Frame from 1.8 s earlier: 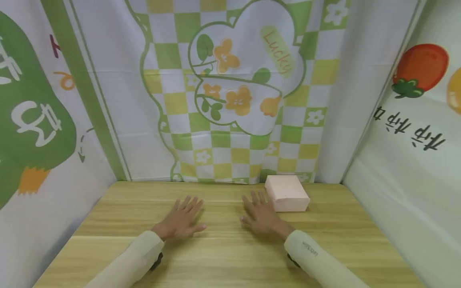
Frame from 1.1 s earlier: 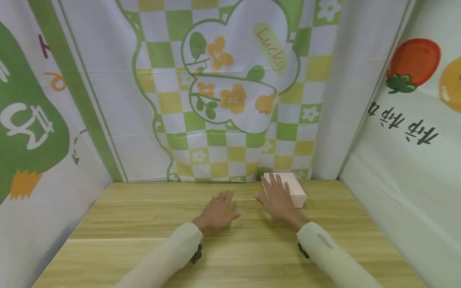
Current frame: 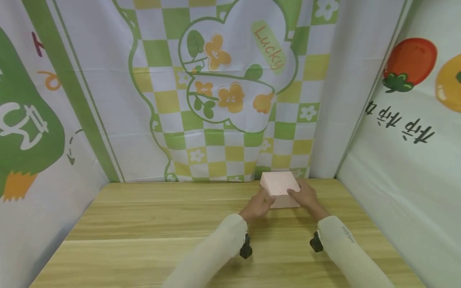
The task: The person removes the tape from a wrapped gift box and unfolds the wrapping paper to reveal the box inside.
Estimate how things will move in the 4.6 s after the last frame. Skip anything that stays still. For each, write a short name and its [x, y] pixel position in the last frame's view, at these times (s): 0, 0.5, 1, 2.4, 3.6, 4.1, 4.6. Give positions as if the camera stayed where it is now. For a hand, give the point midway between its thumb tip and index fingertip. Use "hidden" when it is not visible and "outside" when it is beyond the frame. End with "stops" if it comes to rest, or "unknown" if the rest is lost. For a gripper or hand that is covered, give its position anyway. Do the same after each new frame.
gift box in pink wrapping paper: [281, 189] [277, 192] [271, 196] [233, 211] [232, 209] [230, 213] [230, 213]
left hand: [276, 191] [270, 197] [262, 198] [222, 208] [218, 204] [219, 199] [221, 198]
right hand: [294, 186] [291, 192] [286, 195] [249, 208] [249, 203] [248, 197] [248, 191]

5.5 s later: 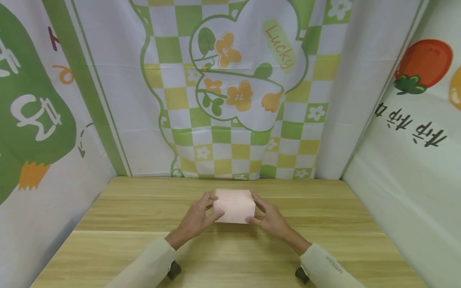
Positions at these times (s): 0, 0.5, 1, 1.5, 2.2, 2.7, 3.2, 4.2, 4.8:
gift box in pink wrapping paper: [234, 206] [232, 211] [234, 216] [235, 220] [235, 220] [235, 220] hidden hidden hidden
left hand: [224, 207] [223, 210] [227, 213] [233, 216] stops
right hand: [251, 203] [249, 206] [249, 212] [248, 214] [248, 212] [249, 210] [248, 210] [252, 209] [258, 207]

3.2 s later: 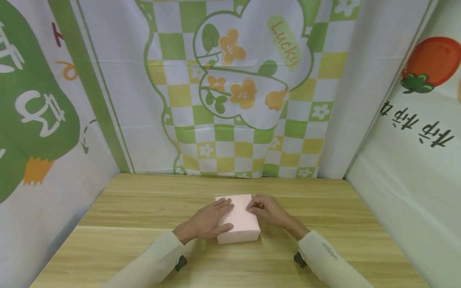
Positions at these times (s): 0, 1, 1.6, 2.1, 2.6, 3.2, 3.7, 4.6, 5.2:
right hand: [251, 208] [255, 207] [260, 206] [265, 197] [257, 210] [256, 201] [254, 210] [255, 217] [255, 216]

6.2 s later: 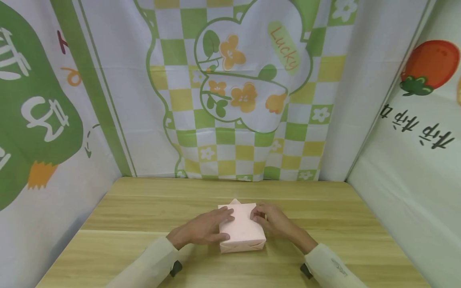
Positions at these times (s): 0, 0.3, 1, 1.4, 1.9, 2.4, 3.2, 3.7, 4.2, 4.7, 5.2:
right hand: [255, 218] [256, 217] [257, 216] [256, 217] [257, 218] [259, 216] [265, 215] [267, 215] [268, 215] [262, 215] [263, 208]

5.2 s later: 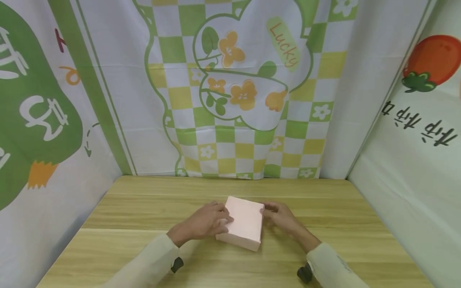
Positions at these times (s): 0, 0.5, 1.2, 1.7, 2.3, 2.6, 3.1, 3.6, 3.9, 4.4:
right hand: [263, 206] [261, 203] [255, 213] [256, 214] [256, 213] [257, 214] [257, 214] [258, 211] [259, 213] [262, 212]

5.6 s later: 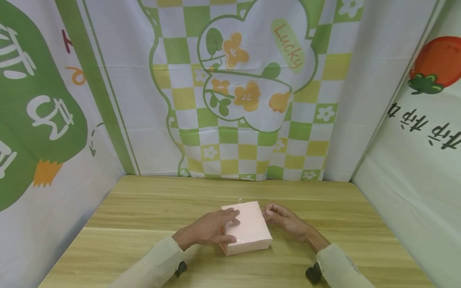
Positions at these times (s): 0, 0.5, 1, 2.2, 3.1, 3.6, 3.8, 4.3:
gift box in pink wrapping paper: [246, 227] [245, 227] [244, 224] [245, 219] [244, 221] [245, 212] [243, 214] [243, 222]
left hand: [241, 227] [240, 229] [236, 224] [222, 241] [228, 246] [229, 220] [224, 231] [221, 241]
right hand: [270, 213] [273, 212] [271, 208] [274, 235] [266, 239] [270, 218] [273, 226] [273, 239]

